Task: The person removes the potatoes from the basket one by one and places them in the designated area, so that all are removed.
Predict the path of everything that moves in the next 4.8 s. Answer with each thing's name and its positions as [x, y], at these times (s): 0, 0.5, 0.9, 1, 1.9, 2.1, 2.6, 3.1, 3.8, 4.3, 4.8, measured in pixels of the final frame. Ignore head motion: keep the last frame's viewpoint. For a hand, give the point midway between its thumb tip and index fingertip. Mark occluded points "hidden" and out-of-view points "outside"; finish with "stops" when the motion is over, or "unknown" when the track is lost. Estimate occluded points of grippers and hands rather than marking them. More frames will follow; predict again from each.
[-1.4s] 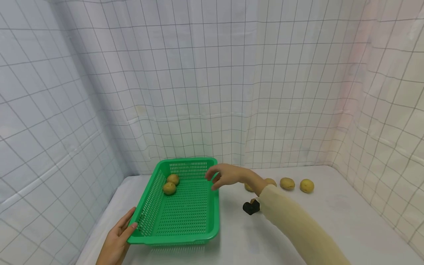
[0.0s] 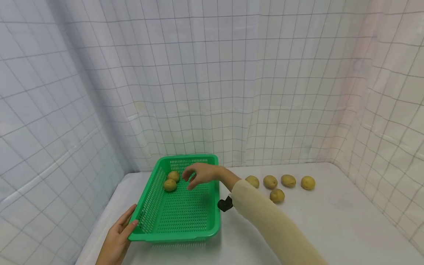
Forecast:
yellow potato: [170, 185] [170, 185] [170, 185] [170, 185] [171, 195] [171, 196] [169, 187] [169, 181] [169, 174] [178, 171] [183, 171]
right hand: [178, 184] [168, 179] [163, 178] [163, 179] [162, 192] [163, 197] [162, 188] [159, 182] [160, 175] [168, 172] [174, 172]

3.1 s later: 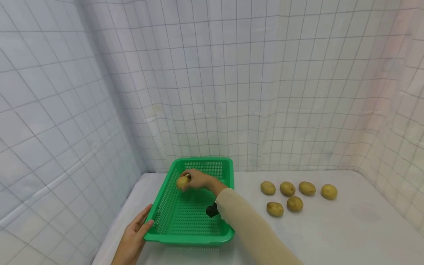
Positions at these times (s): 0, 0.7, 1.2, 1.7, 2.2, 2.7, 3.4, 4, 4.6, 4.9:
yellow potato: [183, 183] [183, 175] [192, 173] [197, 173] [204, 173] [211, 172] [221, 174] [232, 175] [245, 177] [253, 177]
right hand: [174, 183] [175, 176] [183, 173] [188, 173] [196, 173] [202, 173] [212, 174] [223, 175] [236, 175] [244, 176]

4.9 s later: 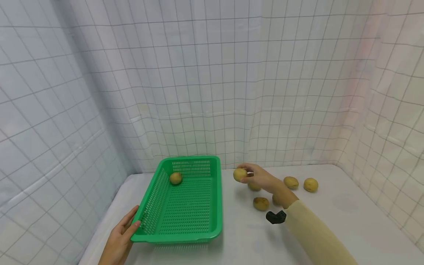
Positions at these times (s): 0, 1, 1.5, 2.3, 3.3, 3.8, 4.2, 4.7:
yellow potato: [240, 174] [273, 185] [289, 191] [302, 198] [299, 198] stops
right hand: [231, 173] [263, 184] [280, 188] [292, 197] [291, 198] [294, 194] [290, 189] [283, 186]

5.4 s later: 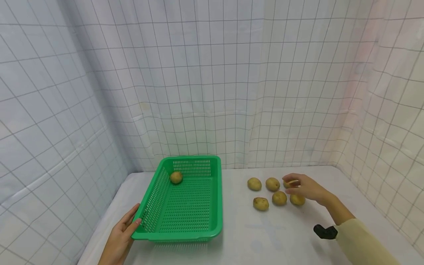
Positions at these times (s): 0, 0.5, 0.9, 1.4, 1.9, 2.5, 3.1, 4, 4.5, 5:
right hand: [276, 185] [270, 185] [265, 184] [258, 183] [251, 179] [239, 177] [230, 173] [215, 170] [204, 170] [196, 172]

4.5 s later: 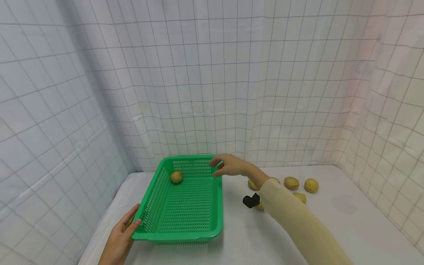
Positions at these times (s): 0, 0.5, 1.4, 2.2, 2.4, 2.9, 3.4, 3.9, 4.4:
yellow potato: [176, 177] [176, 177] [176, 177] [176, 177] [176, 178] [176, 180] [176, 186] [172, 177] [171, 172]
right hand: [204, 170] [195, 172] [177, 177] [170, 175] [171, 176] [168, 180] [166, 187] [162, 178] [161, 173]

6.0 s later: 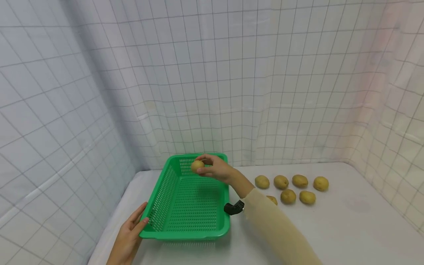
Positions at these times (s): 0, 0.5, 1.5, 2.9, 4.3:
yellow potato: [197, 166] [209, 166] [232, 168] [267, 180] [315, 190]
right hand: [190, 166] [201, 166] [223, 168] [259, 179] [306, 189]

